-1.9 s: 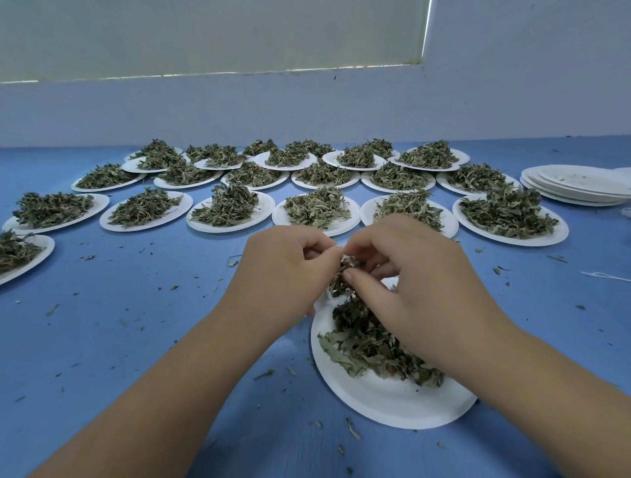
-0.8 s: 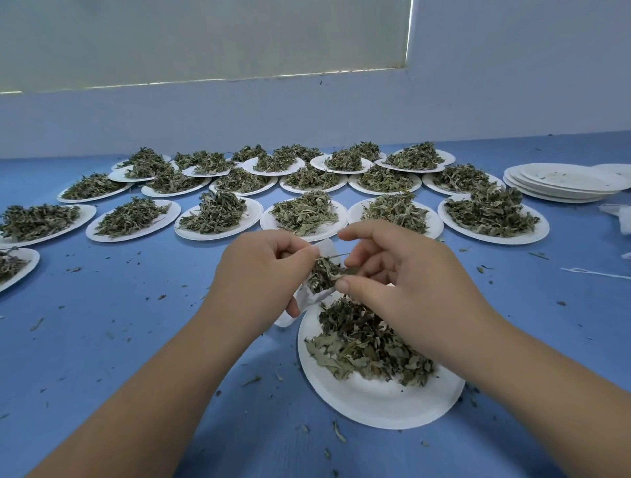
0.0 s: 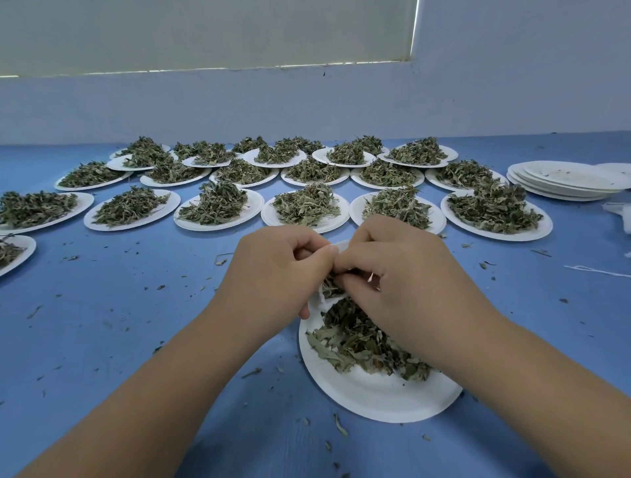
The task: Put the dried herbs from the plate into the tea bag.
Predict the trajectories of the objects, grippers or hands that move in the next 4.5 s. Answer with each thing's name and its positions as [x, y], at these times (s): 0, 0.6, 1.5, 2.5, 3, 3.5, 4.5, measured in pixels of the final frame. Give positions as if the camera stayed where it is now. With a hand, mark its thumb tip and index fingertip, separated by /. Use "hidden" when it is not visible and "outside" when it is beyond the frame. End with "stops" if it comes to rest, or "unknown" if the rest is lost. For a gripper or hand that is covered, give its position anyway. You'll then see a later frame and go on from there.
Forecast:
white tea bag: [321, 286] [318, 280] [312, 282] [318, 271] [309, 268] [311, 271] [314, 274]
small clump of dried herbs: [332, 284] [328, 278] hidden [321, 270] [313, 270] [314, 273] [317, 277]
thick clump of dried herbs: hidden hidden hidden [417, 318] [420, 335] [422, 336] [435, 313]
left hand: [333, 248]/[340, 266] [326, 244]/[332, 265] [323, 236]/[328, 257] [326, 228]/[331, 246] [316, 227]/[323, 241] [319, 230]/[323, 248] [321, 234]/[328, 249]
right hand: [342, 273]/[332, 278] [344, 270]/[340, 276] [305, 304]/[306, 300] [419, 335]/[393, 274] [413, 382]/[375, 316] [407, 379]/[384, 330] [421, 331]/[398, 322]

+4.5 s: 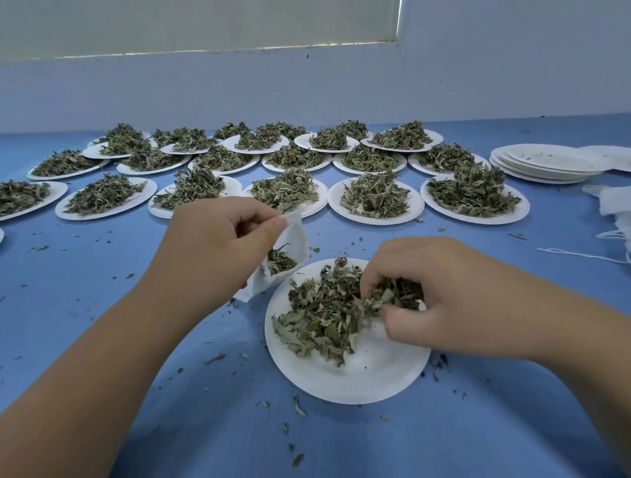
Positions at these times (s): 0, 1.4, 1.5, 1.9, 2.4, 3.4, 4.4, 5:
white tea bag: [276, 258] [284, 269] [285, 272] [289, 280] [286, 278] stops
thick clump of dried herbs: [394, 296] [320, 257] [323, 261] [323, 261] [319, 266] [328, 263] [317, 262] [301, 253]
left hand: [284, 217]/[290, 233] [299, 228]/[305, 245] [300, 226]/[305, 247] [305, 229]/[314, 250] [304, 229]/[316, 248] [299, 225]/[309, 247] [303, 227]/[318, 248] [296, 222]/[308, 238]
right hand: [380, 314]/[358, 305] [304, 267]/[295, 255] [307, 267]/[299, 260] [302, 266]/[300, 244] [296, 276]/[296, 260] [298, 252]/[300, 260] [311, 262]/[308, 249] [298, 249]/[305, 222]

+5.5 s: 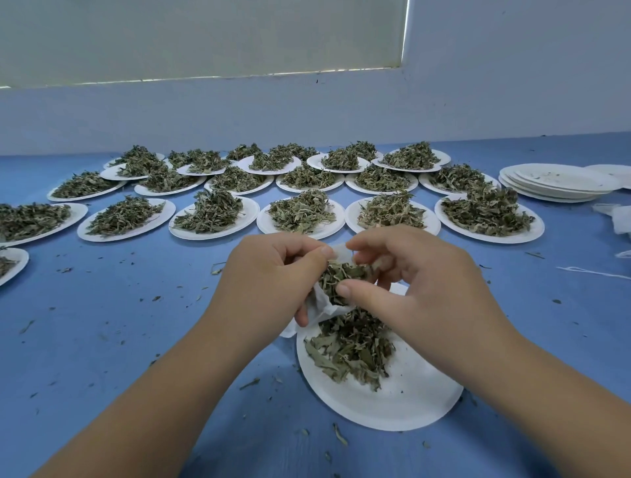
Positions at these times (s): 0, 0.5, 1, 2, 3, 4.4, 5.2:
white tea bag: [323, 294] [326, 299] [327, 295] [321, 280] [306, 267] [304, 280] [286, 259]
thick clump of dried herbs: [342, 279] [347, 280] [343, 277] [330, 265] [316, 256] hidden hidden
left hand: [327, 248]/[341, 265] [336, 249]/[352, 260] [335, 246]/[353, 260] [325, 236]/[339, 251] [304, 222]/[319, 238] [307, 224]/[316, 247] [269, 209]/[281, 224]
right hand: [335, 289]/[340, 251] [342, 284]/[339, 265] [337, 282]/[342, 260] [325, 278]/[338, 257] [309, 255]/[304, 256] [306, 242]/[303, 255] [341, 351]/[328, 291]

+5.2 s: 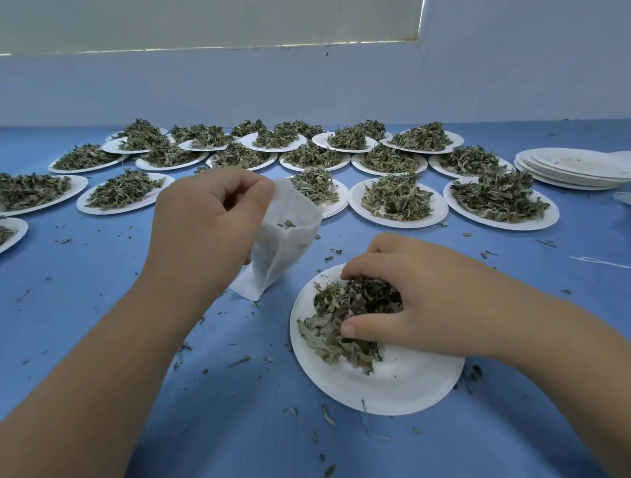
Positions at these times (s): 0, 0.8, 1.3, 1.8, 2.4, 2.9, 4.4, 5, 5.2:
white tea bag: [281, 237] [274, 220] [311, 247] [325, 267] [324, 280] [326, 265] stops
thick clump of dried herbs: hidden [270, 218] [303, 252] hidden hidden hidden hidden hidden hidden
loose clump of dried herbs: [370, 297] [373, 292] [375, 277] [359, 270] [346, 271] [362, 286] [379, 270] [375, 266] [373, 264]
left hand: [264, 183]/[276, 199] [257, 172]/[270, 183] [301, 213]/[304, 227] [333, 232]/[341, 239] [337, 239]/[354, 248] [333, 230]/[342, 242] [337, 233]/[344, 244] [332, 232]/[335, 249] [335, 233]/[335, 252]
right hand: [333, 333]/[325, 271] [348, 293]/[342, 284] [363, 275]/[358, 274] [345, 270]/[346, 270] [341, 268]/[346, 253] [351, 252]/[373, 230] [349, 272]/[354, 265] [345, 273]/[342, 271] [345, 273]/[342, 270]

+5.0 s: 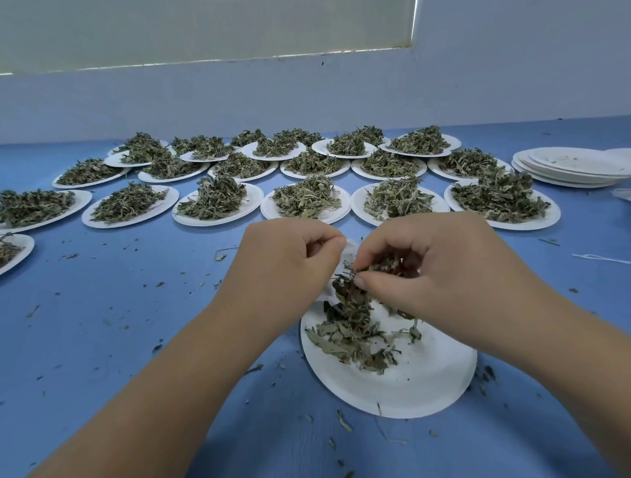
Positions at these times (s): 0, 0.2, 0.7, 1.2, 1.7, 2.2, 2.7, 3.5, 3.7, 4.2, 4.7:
white tea bag: [337, 274] [338, 273] [334, 288] [337, 285] [335, 287] [329, 278] [332, 278] [330, 284] [335, 285] [332, 283] [329, 286]
loose clump of dried herbs: [385, 270] [383, 268] [369, 275] [362, 280] [358, 284] [357, 277] [354, 273] [349, 272] [349, 275] [350, 281] [349, 275]
left hand: [339, 238]/[342, 255] [342, 239]/[342, 257] [346, 242]/[357, 257] [347, 235]/[359, 258] [336, 243]/[357, 262] [343, 231]/[354, 244] [344, 233]/[356, 250] [340, 238]/[361, 254] [344, 236]/[365, 253] [349, 232]/[364, 249] [343, 234]/[360, 248]
right hand: [354, 278]/[351, 276] [355, 277]/[352, 275] [343, 281]/[343, 266] [340, 279]/[344, 248] [347, 263]/[339, 247] [341, 334]/[361, 250] [344, 282]/[350, 254] [336, 281]/[343, 264] [347, 269]/[349, 273] [367, 275]/[342, 278] [332, 289]/[339, 279]

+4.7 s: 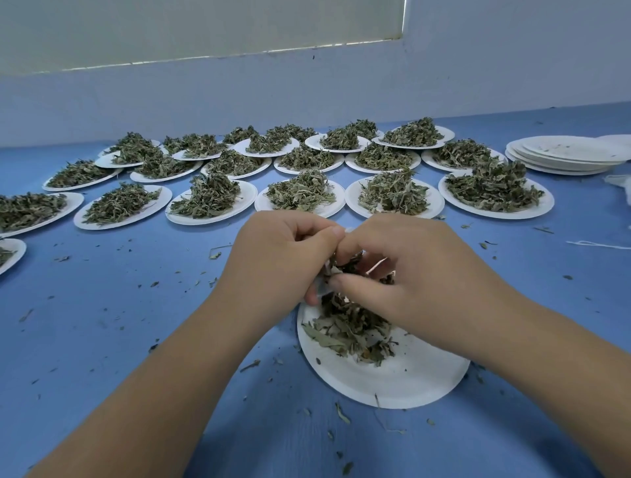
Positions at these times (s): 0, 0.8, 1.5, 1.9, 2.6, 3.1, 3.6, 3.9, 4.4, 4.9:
white tea bag: [324, 280] [333, 270] [331, 262] [320, 257] [331, 264] [334, 264] [337, 261] [321, 270] [320, 247] [305, 243]
loose clump of dried herbs: [343, 268] [348, 264] [345, 256] [338, 247] [344, 256] [338, 259] [337, 267] [330, 259] [317, 244] [308, 235]
left hand: [336, 227]/[354, 241] [341, 228]/[354, 244] [337, 219]/[347, 234] [318, 212]/[330, 220] [335, 221]/[348, 236] [337, 224]/[352, 239] [342, 219]/[353, 236] [321, 217]/[336, 232] [309, 208]/[322, 221] [296, 200]/[311, 207]
right hand: [327, 282]/[334, 273] [361, 257]/[364, 266] [347, 228]/[363, 235] [326, 273]/[350, 230] [338, 252]/[336, 241] [333, 257]/[333, 264] [320, 255]/[319, 236] [317, 237]/[331, 240] [349, 238]/[347, 226] [356, 367]/[341, 270]

